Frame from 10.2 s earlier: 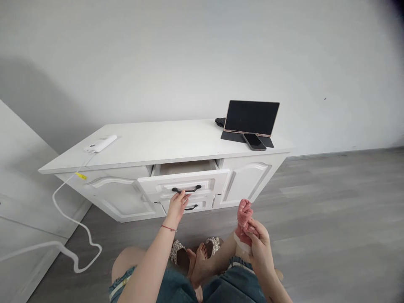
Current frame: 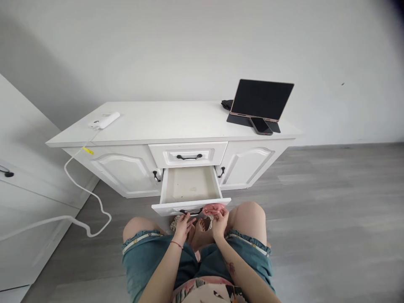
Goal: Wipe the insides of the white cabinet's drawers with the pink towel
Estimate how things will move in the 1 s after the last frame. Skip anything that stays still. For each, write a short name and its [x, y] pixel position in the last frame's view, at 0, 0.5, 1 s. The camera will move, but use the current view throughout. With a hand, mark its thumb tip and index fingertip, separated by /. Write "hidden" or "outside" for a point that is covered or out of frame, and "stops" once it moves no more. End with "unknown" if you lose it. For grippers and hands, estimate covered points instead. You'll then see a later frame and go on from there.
pink towel: [215, 210] [193, 211] [169, 213]
left hand: [191, 213]/[187, 216] [189, 214]/[186, 215] [170, 231]/[167, 229]

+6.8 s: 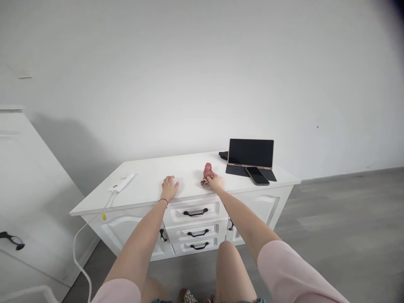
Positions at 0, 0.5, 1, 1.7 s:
left hand: [178, 182]/[177, 179] [180, 183]/[179, 181] [176, 183]/[176, 179] [194, 211]/[193, 213]

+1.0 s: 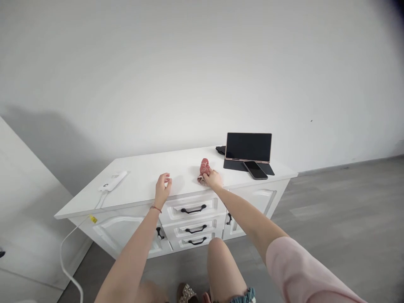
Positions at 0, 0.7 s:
left hand: [172, 181]/[172, 178] [192, 210]/[190, 212]

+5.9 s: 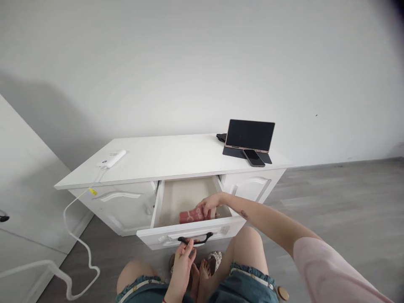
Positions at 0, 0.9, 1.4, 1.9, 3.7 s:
pink towel: [196, 215] [171, 232] [189, 230] [206, 229] [172, 238]
left hand: [191, 240]/[191, 245] [193, 236]/[194, 236] unknown
right hand: [206, 216]/[196, 216] [174, 248]/[162, 235] unknown

